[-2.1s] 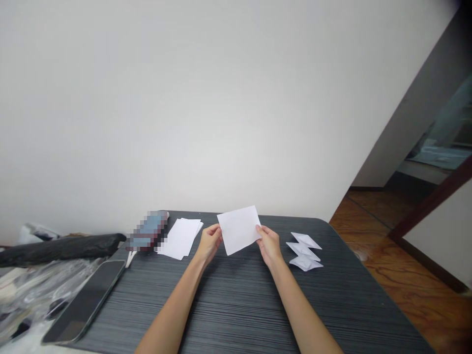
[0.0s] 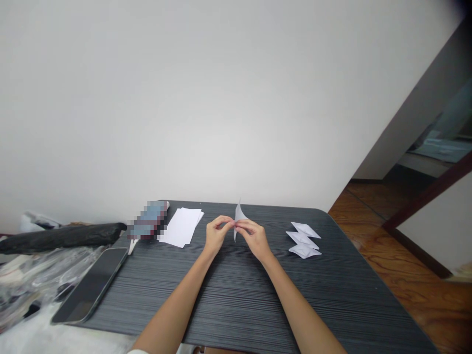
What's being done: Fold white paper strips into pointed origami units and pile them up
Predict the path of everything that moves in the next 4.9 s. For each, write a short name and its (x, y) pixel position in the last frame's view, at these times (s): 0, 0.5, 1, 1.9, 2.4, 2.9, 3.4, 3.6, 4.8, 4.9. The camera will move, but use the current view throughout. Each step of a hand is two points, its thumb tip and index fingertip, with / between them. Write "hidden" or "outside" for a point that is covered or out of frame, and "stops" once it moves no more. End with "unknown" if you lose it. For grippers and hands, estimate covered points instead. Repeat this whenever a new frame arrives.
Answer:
white paper sheet: (238, 214) (219, 209) (143, 190) (228, 209) (238, 213) (245, 233) (253, 236) (253, 235) (243, 238) (242, 238)
white paper sheet: (241, 214) (241, 212) (189, 218) (185, 227) stops
left hand: (234, 224)/(235, 225) (211, 213)/(210, 212) (114, 202)/(115, 202) (208, 204)/(210, 204) (217, 208)/(217, 211) (239, 228)/(240, 230) (247, 231)/(250, 233) (248, 231)/(250, 232) (241, 223)/(244, 222) (240, 222)/(243, 220)
right hand: (238, 228)/(233, 227) (248, 221)/(246, 222) (205, 222)/(206, 224) (246, 218)/(246, 214) (261, 215)/(259, 216) (248, 224)/(244, 219) (256, 216)/(255, 216) (256, 217)/(255, 216) (250, 225)/(248, 230) (250, 225)/(248, 231)

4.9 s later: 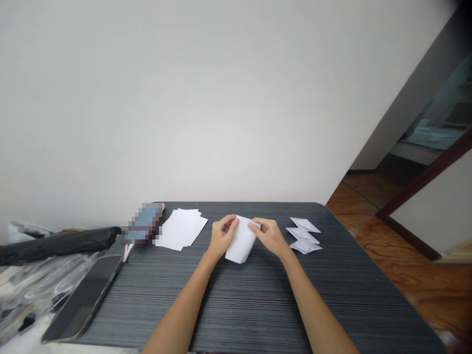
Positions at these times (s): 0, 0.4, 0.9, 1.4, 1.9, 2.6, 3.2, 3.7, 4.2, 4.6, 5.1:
white paper sheet: (242, 239) (242, 240) (242, 241) (242, 238) (239, 229) (225, 221) (244, 223) (246, 232) (250, 221) (243, 230) (243, 232)
left hand: (238, 222)/(242, 220) (238, 223)/(242, 224) (238, 224)/(242, 226) (234, 220)/(237, 225) (228, 215)/(232, 220) (212, 211)/(216, 213) (236, 222)/(238, 227) (237, 224)/(240, 223) (241, 222)/(243, 218) stops
right hand: (250, 225)/(248, 230) (250, 225)/(247, 231) (250, 226)/(247, 231) (251, 220)/(251, 223) (247, 225)/(244, 230) (249, 239)/(247, 244) (254, 221)/(251, 222) (258, 223)/(253, 226) (259, 217)/(261, 217) (251, 224)/(252, 217) (252, 224)/(251, 222)

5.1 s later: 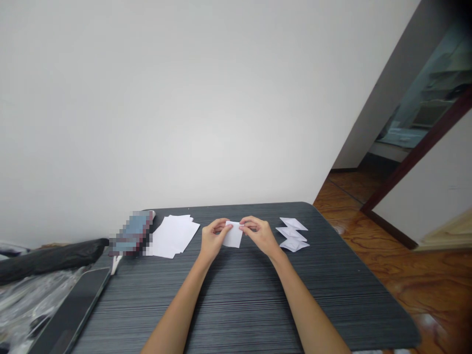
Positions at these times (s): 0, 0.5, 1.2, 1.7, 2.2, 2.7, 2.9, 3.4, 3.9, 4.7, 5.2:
white paper sheet: (233, 235) (233, 239) (234, 246) (242, 238) (250, 236) (242, 240) (241, 238) (240, 231) (240, 230) (240, 233) (241, 235)
left hand: (231, 226)/(230, 222) (230, 227)/(232, 226) (235, 232)/(236, 233) (239, 232)/(234, 220) (240, 236)/(236, 221) (233, 230)/(235, 234) (231, 230)/(234, 233) (231, 226)/(235, 231) (231, 227)/(233, 231) (232, 227)/(234, 235) (234, 229)/(236, 236)
right hand: (241, 227)/(241, 225) (241, 229)/(241, 228) (237, 232)/(236, 234) (245, 224)/(242, 227) (252, 222)/(250, 224) (243, 227)/(240, 224) (241, 228)/(240, 226) (241, 226)/(238, 224) (241, 231)/(233, 228) (242, 235)/(235, 236) (238, 234)/(236, 226)

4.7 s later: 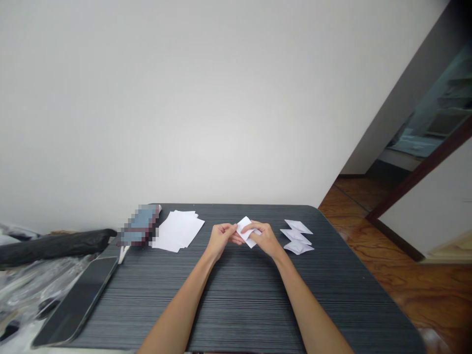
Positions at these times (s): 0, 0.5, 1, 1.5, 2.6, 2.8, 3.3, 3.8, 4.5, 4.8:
right hand: (248, 234)/(241, 235) (244, 232)/(242, 224) (248, 228)/(246, 222) (249, 236)/(243, 239) (245, 231)/(247, 237) (246, 232)/(245, 233) (246, 232)/(242, 230) (245, 232)/(246, 232) (250, 235)/(242, 229) (246, 235)/(241, 228)

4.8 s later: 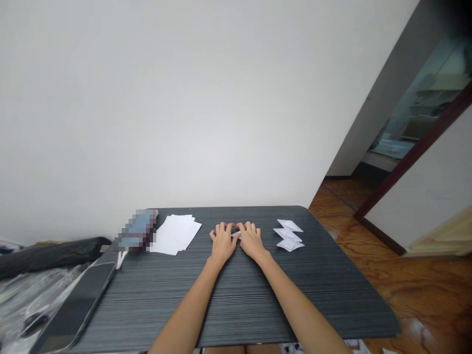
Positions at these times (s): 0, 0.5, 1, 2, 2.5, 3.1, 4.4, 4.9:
white paper sheet: (236, 234) (242, 234) (242, 237) (241, 239) stops
left hand: (236, 233)/(235, 227) (231, 233)/(234, 230) (238, 239)/(242, 235) (242, 236)/(244, 234) (244, 235)/(244, 226) (244, 245)/(246, 241) (241, 242)/(243, 245) (235, 239)/(235, 237)
right hand: (242, 235)/(237, 229) (255, 238)/(246, 227) (244, 238)/(239, 234) (247, 231)/(242, 232) (257, 223)/(253, 217) (246, 237)/(244, 237) (251, 241)/(248, 246) (255, 240)/(249, 237)

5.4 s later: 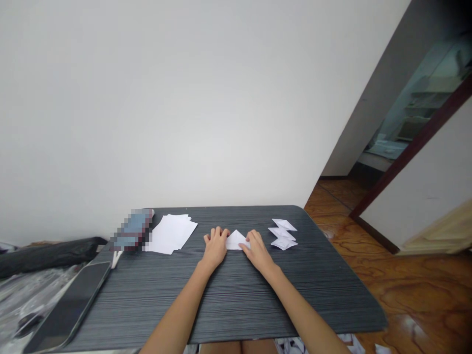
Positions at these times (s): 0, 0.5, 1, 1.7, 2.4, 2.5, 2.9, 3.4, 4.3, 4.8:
white paper sheet: (236, 241) (232, 239) (234, 239) (232, 236) (232, 233) (232, 230) (233, 225) (231, 230) (237, 235) (234, 227)
left hand: (224, 239)/(230, 237) (227, 239)/(227, 235) (228, 241)/(231, 244) (223, 238)/(227, 232) (224, 238)/(227, 237) (224, 233)/(226, 231) (224, 224)/(230, 228) (222, 230)/(225, 231) (226, 231)/(229, 230) (224, 226)/(224, 225)
right hand: (245, 243)/(245, 242) (238, 237)/(237, 236) (240, 240)/(237, 245) (241, 235)/(240, 232) (240, 235)/(239, 234) (240, 233)/(240, 234) (243, 228)/(240, 229) (247, 230)/(245, 216) (250, 230)/(248, 229) (249, 226)/(250, 226)

